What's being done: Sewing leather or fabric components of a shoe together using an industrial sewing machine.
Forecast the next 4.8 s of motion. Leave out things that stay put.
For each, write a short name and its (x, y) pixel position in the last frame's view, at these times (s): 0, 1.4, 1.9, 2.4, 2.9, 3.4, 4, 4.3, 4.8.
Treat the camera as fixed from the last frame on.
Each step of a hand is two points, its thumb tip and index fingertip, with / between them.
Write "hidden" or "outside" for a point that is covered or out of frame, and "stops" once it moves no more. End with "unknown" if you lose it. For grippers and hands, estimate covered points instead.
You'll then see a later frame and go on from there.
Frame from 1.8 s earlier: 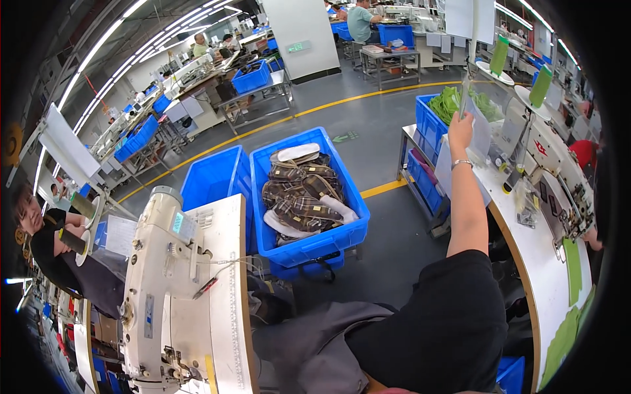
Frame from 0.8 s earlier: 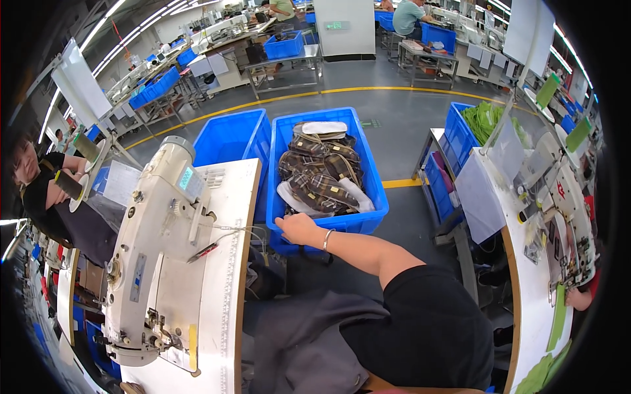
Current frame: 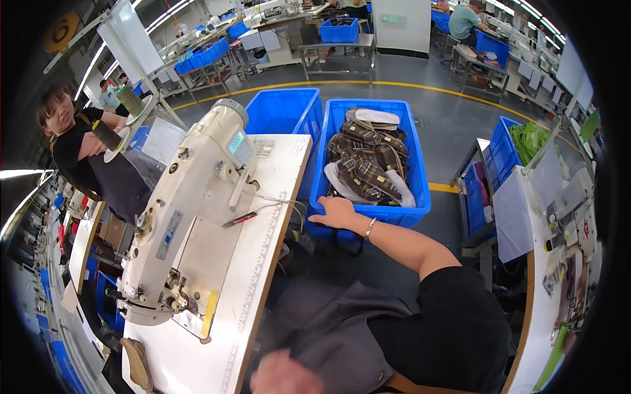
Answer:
tan insole piece: (136, 361) (136, 361) (136, 361) (136, 361) (135, 364) (131, 354) (208, 344) (207, 344) (201, 346)
left hand: (307, 365)/(281, 359) (360, 173)/(363, 174) (269, 220)/(277, 207) (184, 362)/(180, 357) (145, 356)/(138, 357) (140, 361)/(142, 363) (216, 362)/(197, 355) outside outside
right hand: (313, 219)/(322, 204) (397, 160)/(399, 151) (304, 163)/(303, 160) outside (171, 393)/outside (246, 325)/(232, 330) (242, 351)/(208, 333) (240, 353)/(206, 330) (234, 361)/(197, 340)

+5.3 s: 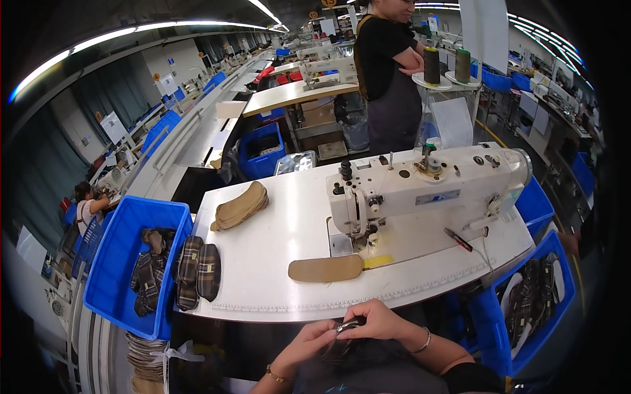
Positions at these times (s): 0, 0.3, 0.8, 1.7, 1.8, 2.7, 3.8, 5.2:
dark plaid shoe upper: (344, 335) (345, 332) (346, 338) (347, 344) (347, 343) (357, 347) (340, 344) (328, 312)
left hand: (327, 324)/(334, 328) (335, 327)/(337, 333) (340, 323)/(337, 326) (358, 345)/(358, 338) (358, 347)/(358, 340) (357, 347)/(361, 341) (326, 322)/(328, 319) (327, 299)/(329, 294)
right hand: (342, 336)/(345, 331) (346, 338)/(346, 333) (346, 345)/(351, 338) (355, 336)/(361, 337) (356, 334)/(362, 335) (358, 337)/(362, 343) (345, 332)/(349, 341) (350, 312)/(351, 295)

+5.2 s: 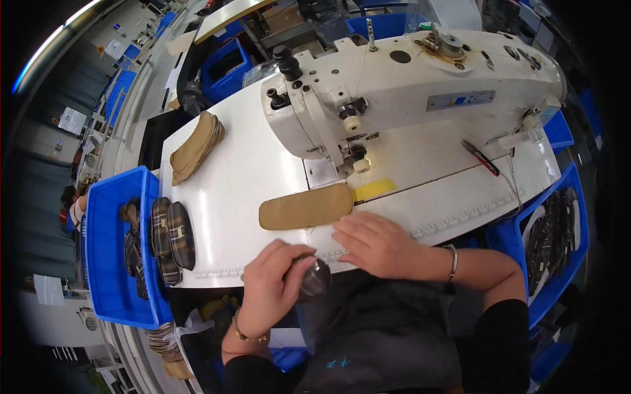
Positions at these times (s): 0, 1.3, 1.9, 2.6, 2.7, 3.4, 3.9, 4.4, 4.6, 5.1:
tan insole piece: (306, 208) hidden (324, 218) (265, 201) (264, 201) (264, 202) hidden hidden hidden hidden
dark plaid shoe upper: (312, 277) (292, 211) (291, 211) (292, 214) (292, 217) (292, 217) (294, 214) stops
left hand: (308, 257)/(309, 251) (333, 182)/(332, 183) (331, 180)/(332, 181) (333, 190)/(332, 185) (331, 192)/(331, 188) (331, 189)/(333, 187) (332, 185)/(332, 183) (333, 183)/(331, 181) stops
right hand: (344, 263)/(341, 242) (350, 229)/(346, 211) (353, 205)/(345, 200) (359, 218)/(350, 209) (359, 221)/(350, 212) (359, 218)/(351, 211) (361, 213)/(351, 206) (360, 211)/(352, 204) stops

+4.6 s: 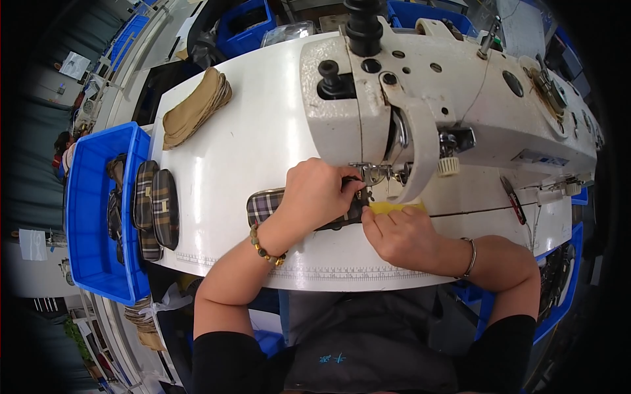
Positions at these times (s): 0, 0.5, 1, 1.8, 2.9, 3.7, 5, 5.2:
dark plaid shoe upper: (305, 208) (307, 207) (307, 208) (307, 180) (301, 181) (283, 178) hidden hidden
left hand: (356, 183)/(353, 179) (357, 182)/(352, 176) (356, 181)/(347, 173) (348, 148)/(355, 135) (353, 189)/(358, 172) (325, 172)/(327, 162) (319, 159)/(313, 153) (320, 156)/(313, 150)
right hand: (379, 223)/(373, 214) (380, 220)/(375, 211) (383, 227)/(369, 205) (388, 198)/(370, 176) (381, 184)/(374, 179) (344, 184)/(351, 180) (333, 171)/(343, 169) (335, 174)/(345, 171)

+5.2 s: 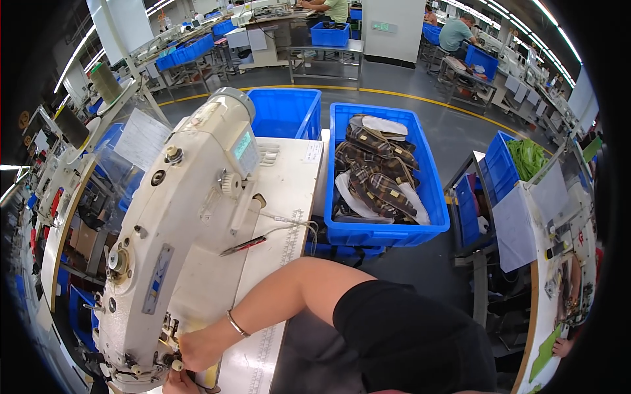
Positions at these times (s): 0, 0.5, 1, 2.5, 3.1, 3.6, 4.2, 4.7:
dark plaid shoe upper: hidden outside outside (194, 393) (195, 393) (214, 392) (222, 391) (226, 385)
left hand: (180, 369)/(178, 369) (187, 371)/(181, 369) (196, 366)/(187, 362) (197, 363)/(186, 356) (189, 360)/(176, 354) stops
right hand: (198, 365)/(198, 358) (205, 365)/(203, 359) (224, 356)/(213, 358) (226, 344)/(211, 354) (222, 349)/(204, 357) (223, 352)/(208, 358) (225, 351)/(209, 355) (218, 353)/(206, 355)

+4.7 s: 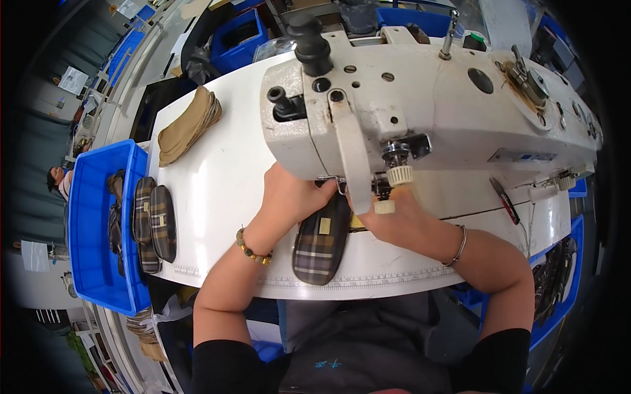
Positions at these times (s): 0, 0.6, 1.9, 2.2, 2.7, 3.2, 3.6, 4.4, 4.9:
dark plaid shoe upper: (322, 234) (318, 234) (330, 229) (319, 208) (316, 205) (322, 192) (332, 206) (336, 212) (331, 208)
left hand: (333, 181)/(332, 161) (329, 175)/(327, 158) (321, 255)/(344, 215) (326, 249)/(340, 221) (334, 247)/(348, 221) (334, 216)/(342, 201) (315, 214)/(325, 200) (342, 234)/(344, 208) (333, 213)/(331, 207)
right hand: (360, 207)/(350, 195) (350, 261)/(351, 247) (362, 249)/(363, 236) (361, 259)/(357, 240) (360, 266)/(357, 255) (356, 239)/(356, 230) (354, 224)/(366, 218) (365, 224)/(373, 226) (361, 241)/(358, 230)

